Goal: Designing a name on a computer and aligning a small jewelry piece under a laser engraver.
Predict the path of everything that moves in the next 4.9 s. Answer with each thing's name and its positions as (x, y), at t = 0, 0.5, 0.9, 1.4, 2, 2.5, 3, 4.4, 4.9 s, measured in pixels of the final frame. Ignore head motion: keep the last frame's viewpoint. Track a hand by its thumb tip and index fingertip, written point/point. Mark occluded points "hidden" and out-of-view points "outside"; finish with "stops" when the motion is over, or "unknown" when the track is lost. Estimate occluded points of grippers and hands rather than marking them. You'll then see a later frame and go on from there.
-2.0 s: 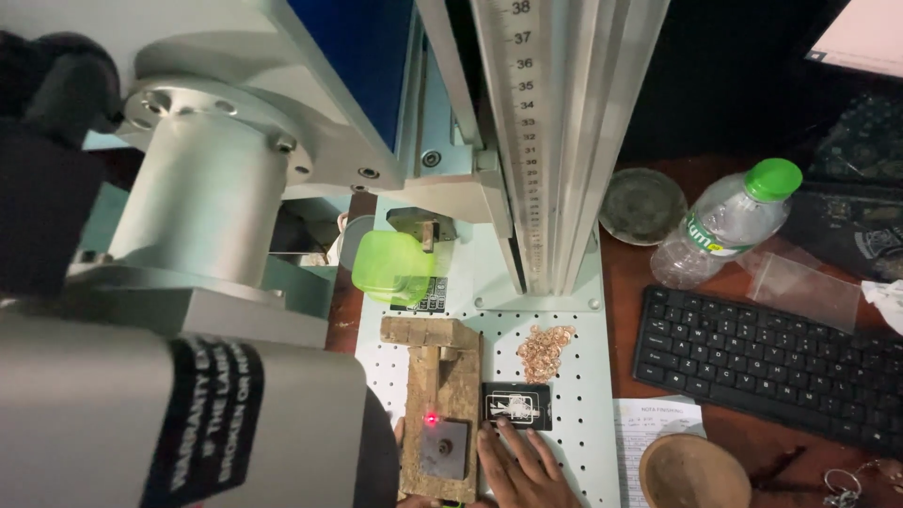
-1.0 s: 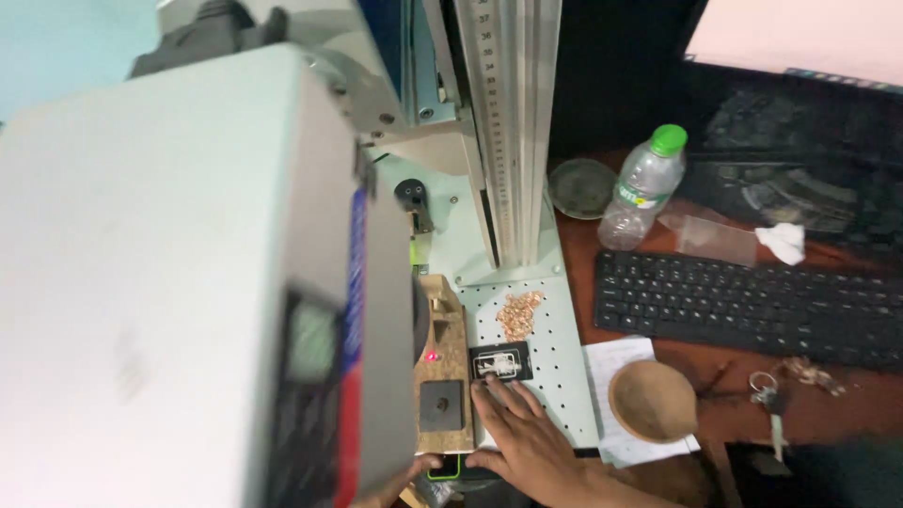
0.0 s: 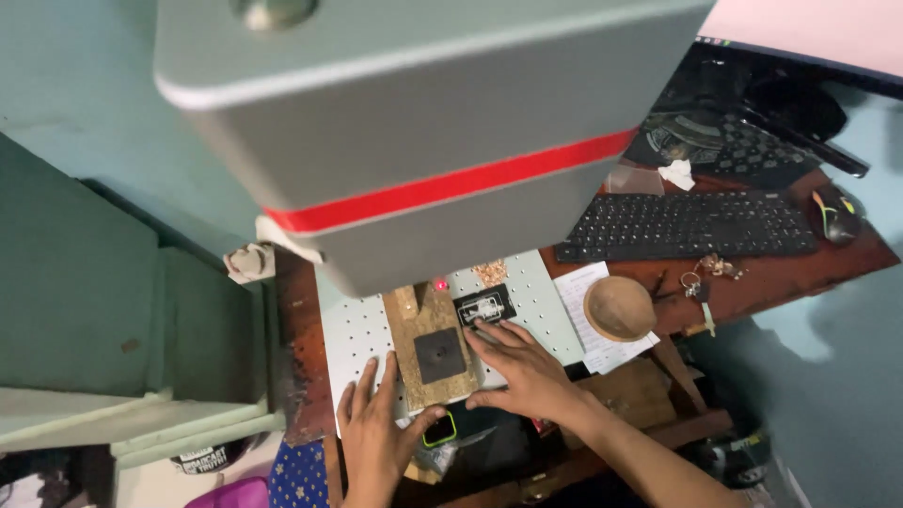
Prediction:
left hand: (444, 411)/(390, 353) (444, 411)/(392, 356) (444, 411)/(391, 355) (444, 410)/(391, 354) (444, 411)/(391, 355) (441, 415)/(387, 356) (440, 425)/(384, 362) (442, 409)/(391, 362) (448, 388)/(398, 350)
right hand: (468, 405)/(464, 329) (469, 405)/(464, 330) (467, 406)/(464, 330) (467, 406)/(463, 331) (467, 407)/(462, 331) (470, 407)/(466, 327) (481, 407)/(468, 325) (475, 388)/(470, 320) (475, 399)/(468, 323)

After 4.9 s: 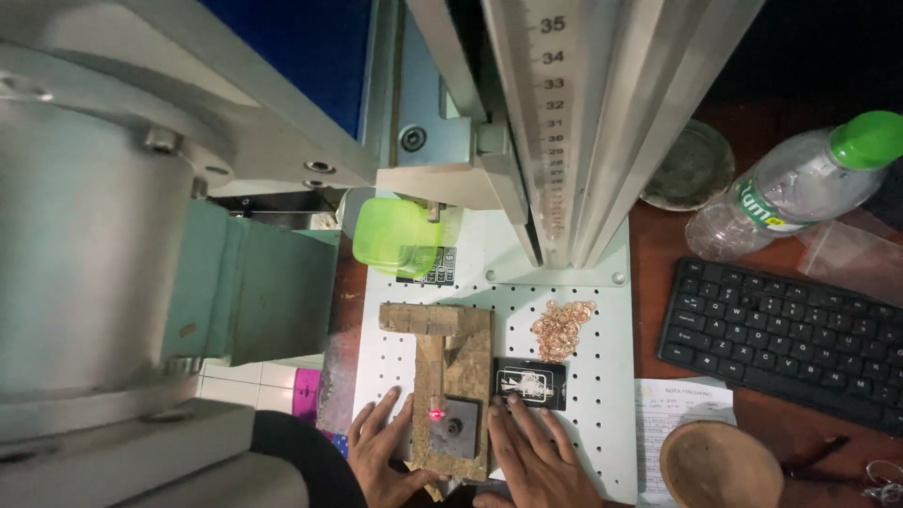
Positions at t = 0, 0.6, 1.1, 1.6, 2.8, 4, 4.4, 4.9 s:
wooden jig with dark square plate: (451, 389) (452, 390) (459, 379) (450, 423) (448, 412) (446, 384) (451, 402) (449, 401)
left hand: (441, 473)/(409, 402) (440, 476)/(410, 402) (446, 469)/(420, 415) (448, 467)/(410, 397) (444, 466)/(407, 392) (445, 445)/(412, 388) (447, 464)/(407, 392) (446, 464)/(407, 390)
right hand: (468, 494)/(487, 411) (469, 503)/(492, 410) (470, 496)/(488, 414) (461, 494)/(481, 419) (462, 493)/(478, 413) outside/(483, 423) (465, 496)/(480, 415) (463, 497)/(480, 419)

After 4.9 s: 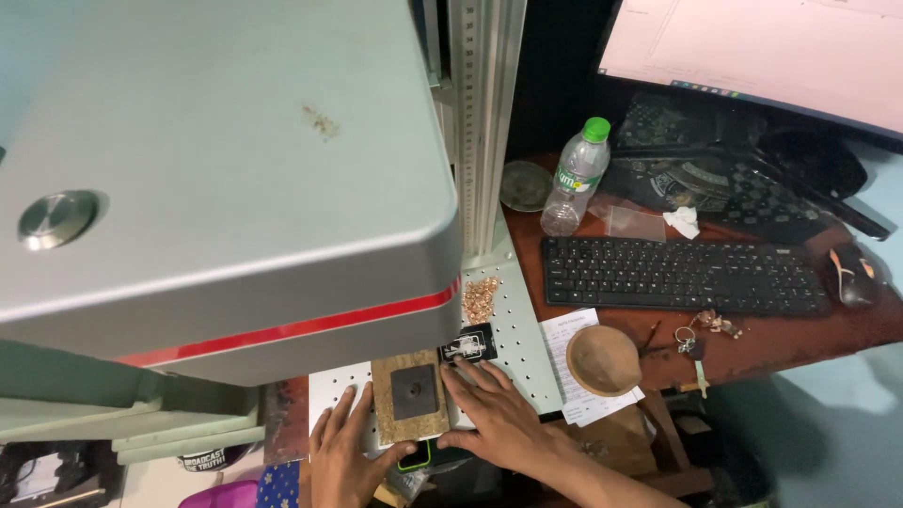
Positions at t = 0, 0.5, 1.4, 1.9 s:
right hand: (439, 444)/(441, 366) (438, 444)/(440, 366) (438, 445)/(441, 366) (495, 377)/(489, 340)

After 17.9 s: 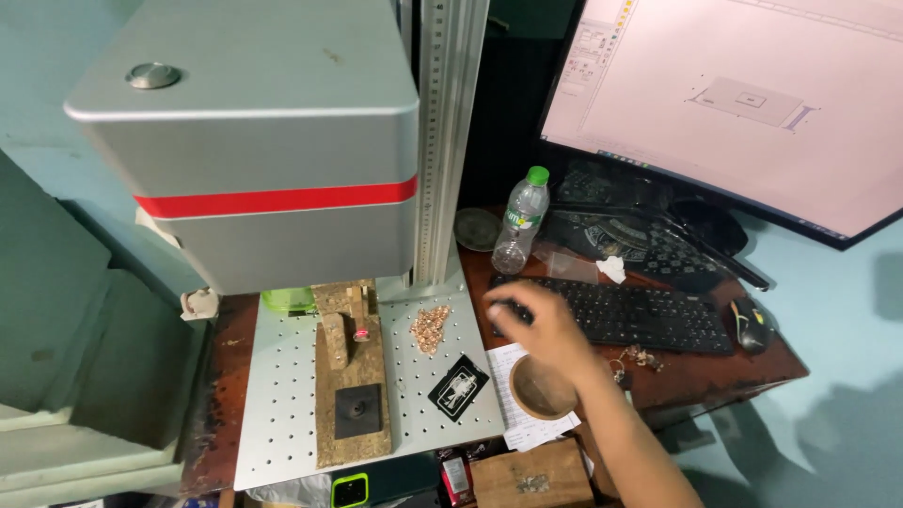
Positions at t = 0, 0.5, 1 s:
right hand: (494, 315)/(486, 301) (388, 358)/(386, 338) (371, 346)/(377, 331)

